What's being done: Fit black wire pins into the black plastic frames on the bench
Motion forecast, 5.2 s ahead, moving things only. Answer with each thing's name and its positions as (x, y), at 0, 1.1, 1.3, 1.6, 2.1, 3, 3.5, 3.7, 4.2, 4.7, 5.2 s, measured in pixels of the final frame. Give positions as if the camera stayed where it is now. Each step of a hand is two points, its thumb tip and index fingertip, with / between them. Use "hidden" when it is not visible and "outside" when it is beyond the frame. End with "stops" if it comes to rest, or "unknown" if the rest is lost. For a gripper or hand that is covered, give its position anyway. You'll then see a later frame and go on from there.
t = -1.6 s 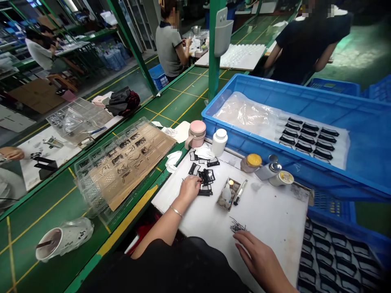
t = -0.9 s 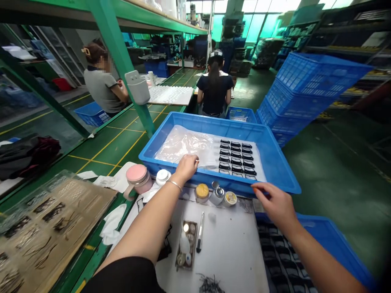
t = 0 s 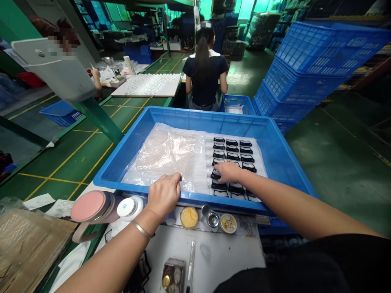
black plastic frame: hidden hidden hidden hidden hidden (217, 167) (241, 225) (264, 281) (228, 279) (228, 282) (227, 278)
right hand: (217, 179)/(217, 172) (220, 198)/(217, 191) (220, 198)/(215, 192) (218, 198)/(218, 195) (217, 163)/(218, 161) (215, 169)/(218, 167) unknown

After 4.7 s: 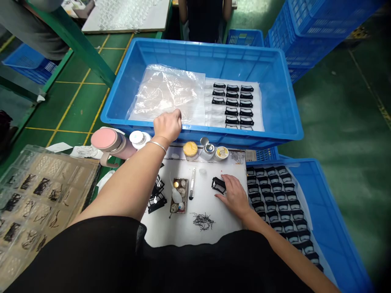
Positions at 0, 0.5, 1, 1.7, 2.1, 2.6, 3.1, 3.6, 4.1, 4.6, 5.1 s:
black plastic frame: (219, 185) (219, 183) (219, 184) (220, 184) (220, 184) (225, 180) (230, 176) stops
stack of black plastic frames: hidden hidden hidden hidden hidden hidden hidden hidden (216, 101) (217, 84) (218, 80)
right hand: (218, 191)/(221, 175) (221, 188)/(220, 178) (223, 186)/(221, 183) (206, 190)/(206, 187) (219, 198)/(217, 197) (225, 181)/(226, 183) (235, 170)/(239, 174) (242, 111)/(241, 111) (215, 102)/(216, 99) (217, 86)/(219, 83) (217, 86)/(219, 83)

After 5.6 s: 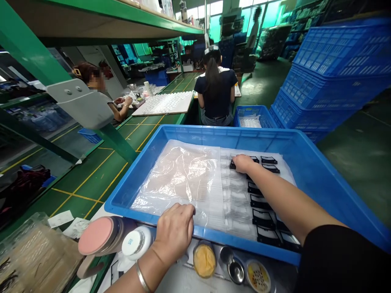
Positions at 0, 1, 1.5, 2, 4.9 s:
stack of black plastic frames: (233, 164) outside outside outside hidden
left hand: (188, 215)/(192, 218) (194, 213)/(196, 207) unknown

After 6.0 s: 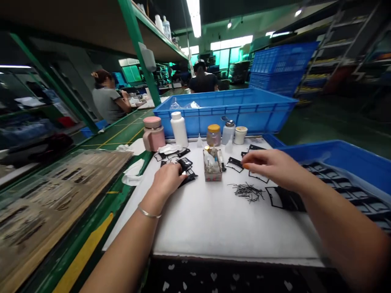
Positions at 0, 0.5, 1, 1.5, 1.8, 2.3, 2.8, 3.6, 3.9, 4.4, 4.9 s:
black plastic frame: hidden hidden hidden (265, 195) (265, 196) (266, 184) (268, 172) (265, 188) (253, 163) (257, 156) (229, 178)
black wire pin: hidden hidden hidden hidden hidden hidden (237, 184) (238, 180) (238, 178) (232, 181) (210, 184)
left hand: (186, 175)/(182, 174) (189, 174)/(183, 176) (231, 173)/(235, 167) (235, 183)/(237, 186) (231, 185)/(233, 190) (233, 185)/(234, 187) (235, 182)/(239, 185) (251, 189)/(248, 191) (242, 170)/(238, 174) (235, 167)/(232, 163) (212, 186)/(214, 185)
right hand: (247, 166)/(245, 167) (234, 169)/(232, 174) (253, 153)/(251, 160) (258, 167)/(263, 171) (272, 192)/(274, 187) (271, 179)/(277, 178) (262, 161)/(259, 159) (252, 176)/(250, 171) (269, 151)/(262, 151) (262, 153)/(259, 155) (230, 174)/(227, 178)

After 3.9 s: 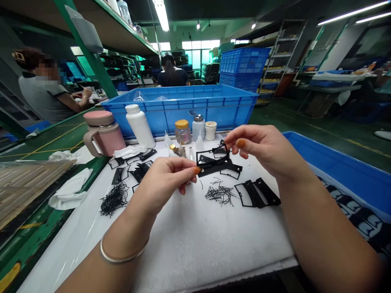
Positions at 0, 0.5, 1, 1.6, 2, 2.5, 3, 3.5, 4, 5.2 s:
black plastic frame: (214, 160) (218, 152) (192, 181) (178, 187) (176, 186) (175, 187) (173, 187) (172, 186) (172, 186) (167, 183)
black wire pin: (200, 181) (190, 187) (165, 194) hidden hidden hidden hidden hidden hidden hidden
left hand: (203, 171)/(200, 175) (193, 168)/(190, 164) (167, 196)/(170, 194) (174, 191)/(175, 193) (168, 188)/(174, 189) (174, 189)/(177, 189) (173, 189)/(175, 190) (171, 188)/(174, 189) (173, 186)/(173, 187) (168, 182)/(163, 179)
right hand: (230, 144)/(224, 145) (224, 147)/(222, 150) (192, 176)/(192, 180) (179, 183)/(172, 188) (180, 187)/(168, 185) (179, 190)/(166, 188) (178, 190)/(163, 188) (178, 191)/(163, 188) (177, 188)/(168, 189) (180, 182)/(170, 183)

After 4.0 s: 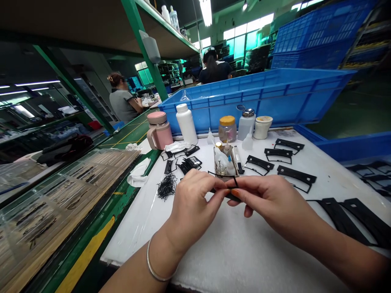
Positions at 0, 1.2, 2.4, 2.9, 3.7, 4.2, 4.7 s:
black plastic frame: (225, 187) (222, 183) (228, 189) (236, 185) (234, 186) (234, 185) (230, 189)
left hand: (225, 187)/(226, 188) (223, 182)/(216, 178) (204, 171)/(197, 160) (172, 185)/(175, 185) (171, 186)/(175, 185) (165, 188)/(173, 188) (179, 169)/(180, 170)
right hand: (232, 190)/(219, 189) (236, 185)/(224, 183) (234, 188)/(234, 194) (241, 183)/(246, 185) (241, 185)/(243, 192) (240, 186)/(241, 194) (234, 187)/(237, 196)

